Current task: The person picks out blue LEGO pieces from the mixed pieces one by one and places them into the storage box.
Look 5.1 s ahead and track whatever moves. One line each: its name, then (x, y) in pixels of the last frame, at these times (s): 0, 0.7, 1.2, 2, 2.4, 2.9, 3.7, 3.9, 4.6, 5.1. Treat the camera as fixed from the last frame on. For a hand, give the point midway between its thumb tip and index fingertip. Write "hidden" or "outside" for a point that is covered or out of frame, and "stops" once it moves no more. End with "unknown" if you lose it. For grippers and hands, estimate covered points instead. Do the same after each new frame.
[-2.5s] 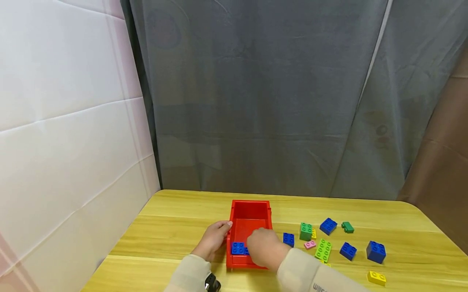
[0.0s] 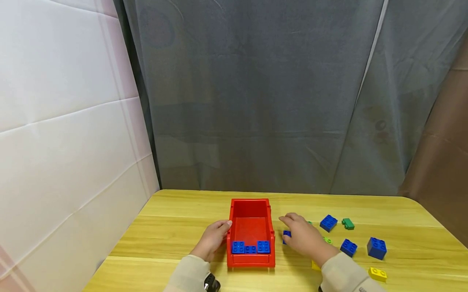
blue LEGO brick: (287, 237) (285, 238) (284, 239) (285, 239) (286, 232) (285, 223) (265, 219) (261, 220) (248, 225) (242, 230)
right hand: (270, 227) (273, 237) (275, 237) (275, 236) (276, 230) (274, 222) (255, 218) (251, 219) (237, 225) (231, 229)

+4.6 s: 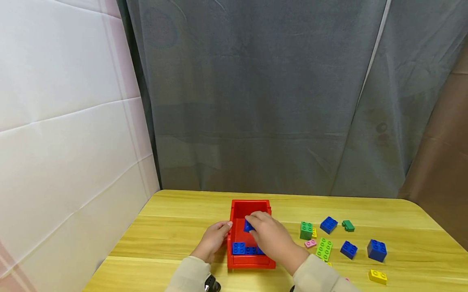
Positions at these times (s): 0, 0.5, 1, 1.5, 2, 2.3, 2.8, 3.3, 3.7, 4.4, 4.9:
blue LEGO brick: (249, 226) (242, 231) (241, 234) (238, 237) stops
right hand: (237, 225) (232, 230) (230, 233) (227, 234) (225, 235) (224, 236) (224, 238) (224, 240) (224, 238) (225, 234) (240, 222)

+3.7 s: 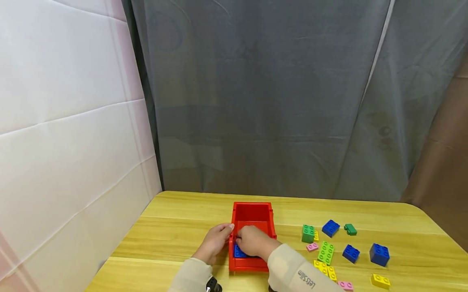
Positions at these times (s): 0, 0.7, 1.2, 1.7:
right hand: (226, 240) (227, 236) (242, 224) unknown

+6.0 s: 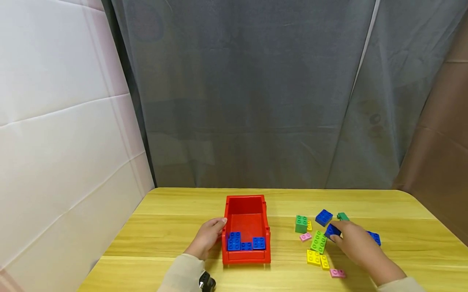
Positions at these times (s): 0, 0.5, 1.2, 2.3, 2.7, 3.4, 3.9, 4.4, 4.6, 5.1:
blue LEGO brick: (332, 232) (318, 224) (294, 224) (255, 228) (248, 228) (243, 228) (243, 231) (242, 236) stops
right hand: (318, 228) (305, 224) (281, 223) (244, 227) (237, 227) (233, 227) (232, 231) (231, 233) (232, 235) (232, 238)

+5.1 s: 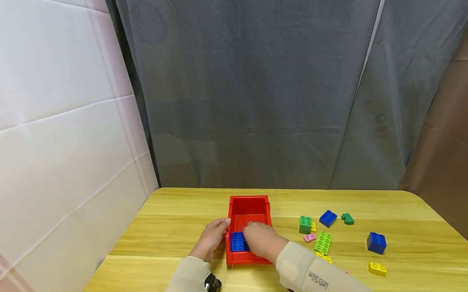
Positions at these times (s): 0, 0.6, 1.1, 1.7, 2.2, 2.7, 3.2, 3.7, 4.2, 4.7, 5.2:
right hand: (236, 238) (237, 241) (236, 242) (230, 232) (237, 223) (263, 212) (287, 213) (304, 214) (318, 217) (331, 220) (343, 225)

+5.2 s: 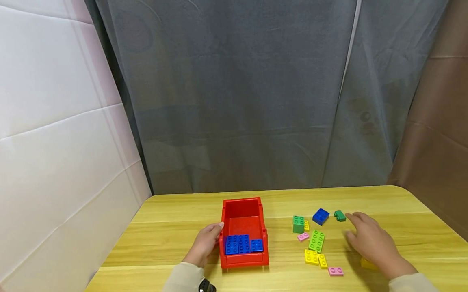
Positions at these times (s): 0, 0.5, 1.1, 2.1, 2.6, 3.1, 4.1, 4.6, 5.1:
tall blue LEGO block: (366, 237) (366, 237) (363, 235) (364, 237) (364, 237) (353, 228) (312, 221) (293, 221) (271, 224)
right hand: (335, 222) (342, 228) (346, 232) (349, 231) (349, 231) (340, 222) (301, 217) (282, 218) (261, 220)

